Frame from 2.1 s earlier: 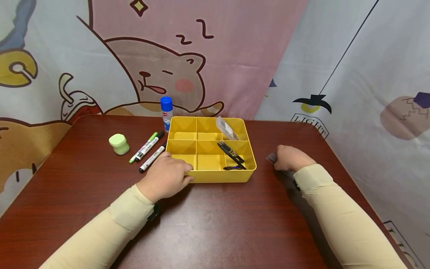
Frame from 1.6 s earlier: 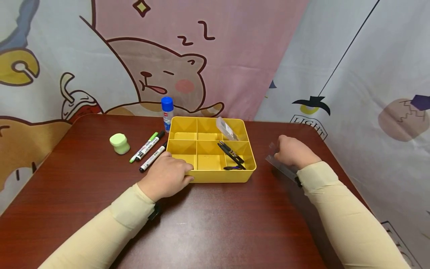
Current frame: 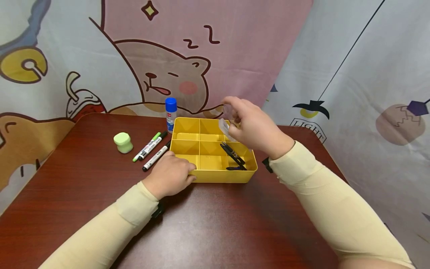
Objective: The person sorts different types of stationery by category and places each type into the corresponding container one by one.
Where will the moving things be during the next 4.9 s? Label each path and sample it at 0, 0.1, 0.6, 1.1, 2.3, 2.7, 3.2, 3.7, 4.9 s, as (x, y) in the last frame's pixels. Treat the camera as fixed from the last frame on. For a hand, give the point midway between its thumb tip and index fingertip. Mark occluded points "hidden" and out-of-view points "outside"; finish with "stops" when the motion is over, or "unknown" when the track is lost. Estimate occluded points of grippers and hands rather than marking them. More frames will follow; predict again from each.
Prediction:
clear plastic ruler: (228, 113) (225, 113) (203, 121) (198, 127) (201, 140) (200, 140) (198, 143) (198, 144) (205, 150)
right hand: (228, 114) (223, 114) (201, 120) (196, 128) (199, 140) (198, 141) (195, 140) (195, 137) (258, 131)

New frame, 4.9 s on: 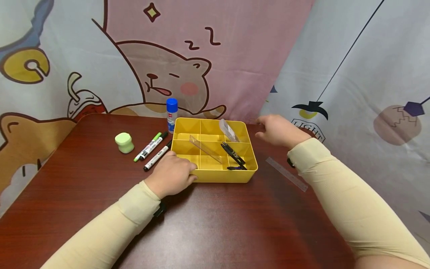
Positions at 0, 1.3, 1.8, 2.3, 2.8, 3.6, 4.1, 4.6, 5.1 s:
right hand: (258, 131) (266, 151) (265, 154) (266, 158) (267, 161) (268, 162) (269, 162) (271, 160) (273, 160)

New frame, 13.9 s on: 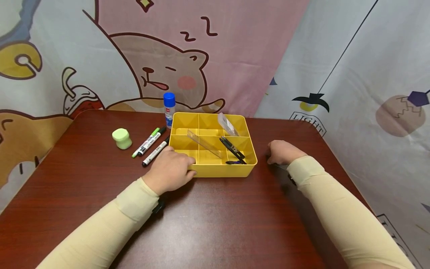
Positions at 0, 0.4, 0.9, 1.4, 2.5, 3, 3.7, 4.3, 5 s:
clear plastic ruler: (285, 169) (285, 169) (287, 170) (289, 171) (289, 172) (287, 171) hidden hidden (216, 128)
right hand: (272, 160) (272, 160) (275, 159) (275, 159) (278, 159) (281, 163) (275, 148) (260, 132) (212, 120)

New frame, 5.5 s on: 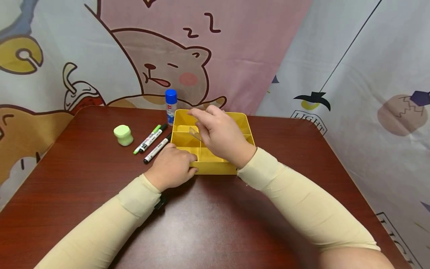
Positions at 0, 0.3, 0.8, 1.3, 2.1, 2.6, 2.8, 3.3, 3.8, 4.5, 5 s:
clear plastic ruler: (198, 129) (195, 131) (194, 133) (194, 133) (193, 144) (194, 146) (195, 146) (197, 150) (202, 152) stops
left hand: (194, 170) (194, 170) (194, 170) (194, 170) (194, 170) (194, 170) (194, 170) (195, 170) (194, 170) (194, 169) (182, 154)
right hand: (194, 118) (191, 124) (191, 127) (191, 129) (189, 144) (189, 146) (190, 146) (194, 147) (226, 129) (255, 146) (253, 147)

